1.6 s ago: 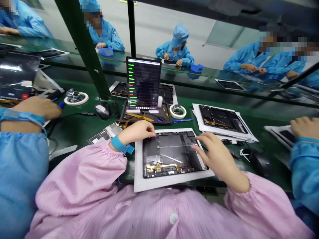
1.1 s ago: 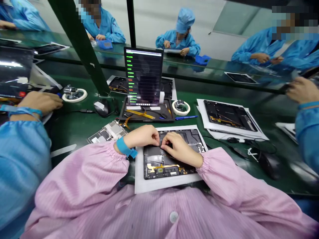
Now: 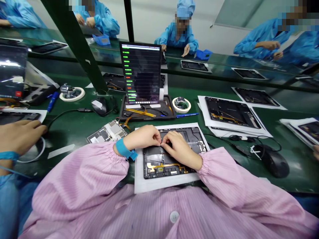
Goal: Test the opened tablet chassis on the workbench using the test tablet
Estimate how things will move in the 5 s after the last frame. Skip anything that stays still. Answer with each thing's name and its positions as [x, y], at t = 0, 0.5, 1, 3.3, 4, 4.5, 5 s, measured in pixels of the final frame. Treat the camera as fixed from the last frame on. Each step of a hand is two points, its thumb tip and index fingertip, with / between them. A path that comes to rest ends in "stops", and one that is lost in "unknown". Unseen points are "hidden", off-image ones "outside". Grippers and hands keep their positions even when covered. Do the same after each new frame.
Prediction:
test board with orange flex cable: [106, 133] [106, 133] [114, 139] stops
thin black cable with plug: [214, 136] hidden hidden hidden [216, 139] [212, 146] [213, 154]
left hand: [159, 144]/[160, 145] [161, 143]/[160, 142] [128, 140]/[114, 127] unknown
right hand: [162, 144]/[164, 144] [163, 142]/[164, 142] [163, 142]/[163, 142] [196, 98]/[202, 53] [218, 144]/[214, 144] [213, 147]/[207, 146] [216, 157]/[209, 156]

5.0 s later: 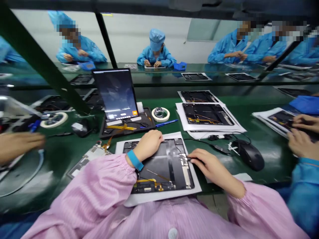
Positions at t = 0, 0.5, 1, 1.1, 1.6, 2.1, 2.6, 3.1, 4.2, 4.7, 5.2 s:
thin black cable with plug: [188, 156] [189, 158] [192, 161] [192, 161] [189, 159] [188, 156] [188, 156] [188, 155] [188, 155] [187, 155] [192, 136]
left hand: [163, 138]/[161, 141] [164, 140]/[162, 143] [164, 141]/[161, 144] [164, 141]/[161, 144] [163, 140]/[161, 143] [99, 109]/[105, 106] [110, 114]/[105, 114] [109, 114]/[100, 113] [124, 113]/[125, 104] [146, 124]/[146, 120] [165, 139]/[159, 144]
right hand: [193, 159]/[187, 158] [191, 163]/[186, 161] [197, 162]/[192, 160] [197, 161]/[192, 160] [193, 161]/[190, 159] [192, 160]/[189, 156] [192, 160]/[189, 155] [192, 160]/[189, 155] [192, 160]/[189, 155] [191, 160]/[187, 155] [190, 144]/[190, 144]

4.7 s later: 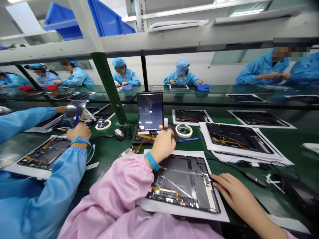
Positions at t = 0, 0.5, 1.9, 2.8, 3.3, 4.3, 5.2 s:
opened tablet chassis on white sheet: [190, 116] [190, 116] [190, 116] [190, 116] [190, 116] [190, 116] [211, 104]
thin black cable with plug: [210, 176] [216, 157] hidden hidden hidden hidden hidden
black USB adapter cable: [254, 179] hidden [250, 190] [253, 190] [254, 191] hidden [256, 193]
left hand: [171, 138]/[170, 134] [187, 155]/[181, 159] [186, 156]/[180, 159] [189, 154]/[181, 157] [186, 153]/[181, 156] stops
right hand: [215, 183]/[210, 177] [213, 165]/[214, 166] [212, 178]/[210, 180] [208, 182]/[208, 173] [210, 179]/[208, 171] [181, 119]/[182, 119] [244, 100]/[242, 102]

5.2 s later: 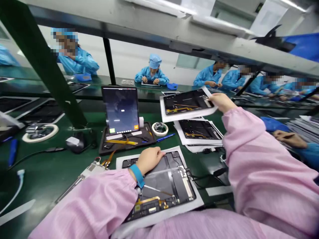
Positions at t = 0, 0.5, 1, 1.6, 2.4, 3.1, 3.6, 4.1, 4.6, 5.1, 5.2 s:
opened tablet chassis on white sheet: [187, 102] [201, 128] stops
black USB adapter cable: [218, 173] [218, 173] [218, 173] [219, 172] [210, 157] [210, 157] [210, 157] [210, 157] [210, 157] hidden hidden
thick black charging cable: hidden hidden hidden hidden [214, 175] [208, 175] [208, 175] [208, 175] [195, 171] hidden hidden
blue pen: [165, 137] [165, 137] [165, 137] [165, 137] [165, 137] [165, 137] [165, 137] [165, 137] [165, 137] [168, 133] [185, 129]
left hand: [164, 152]/[159, 157] [164, 153]/[158, 159] [165, 152]/[160, 155] [167, 158]/[159, 158] [167, 157]/[158, 159] [168, 158]/[159, 159] [168, 156]/[160, 156] [168, 157]/[160, 156] [169, 159]/[161, 158] [110, 130]/[105, 125] [110, 130]/[105, 129]
right hand: [207, 99]/[205, 100] [232, 138]/[232, 139] [232, 162]/[234, 148] [186, 169]/[190, 178] [186, 169]/[185, 165] [236, 164]/[239, 155] unknown

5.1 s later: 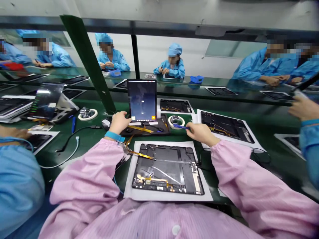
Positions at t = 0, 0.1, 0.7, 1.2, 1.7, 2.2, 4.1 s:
blue pen: [183, 127] [201, 124] [213, 156] [214, 156] [178, 133] stops
left hand: [132, 117]/[129, 114] [133, 118]/[129, 117] [155, 166]/[153, 158] [153, 160]/[151, 163] [151, 158]/[153, 161] [155, 148]/[154, 150] [140, 125]/[142, 125]
right hand: [187, 130]/[187, 130] [192, 130]/[194, 130] [196, 154]/[198, 158] [196, 152]/[198, 156] [181, 123]/[177, 118] [170, 145]/[172, 142] unknown

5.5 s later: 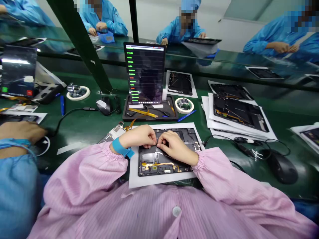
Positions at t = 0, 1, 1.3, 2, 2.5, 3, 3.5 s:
thick black charging cable: [238, 166] hidden hidden hidden [219, 156] stops
left hand: [154, 144]/[156, 146] [154, 145]/[155, 147] [154, 145]/[155, 147] [149, 95]/[147, 87] [184, 132]/[180, 129] [187, 132]/[183, 132] [189, 134]/[185, 135]
right hand: [158, 146]/[160, 145] [165, 139]/[165, 139] [187, 103]/[182, 97] [201, 128]/[201, 113] [214, 156]/[211, 154] [214, 155]/[210, 154] [210, 155]/[206, 156]

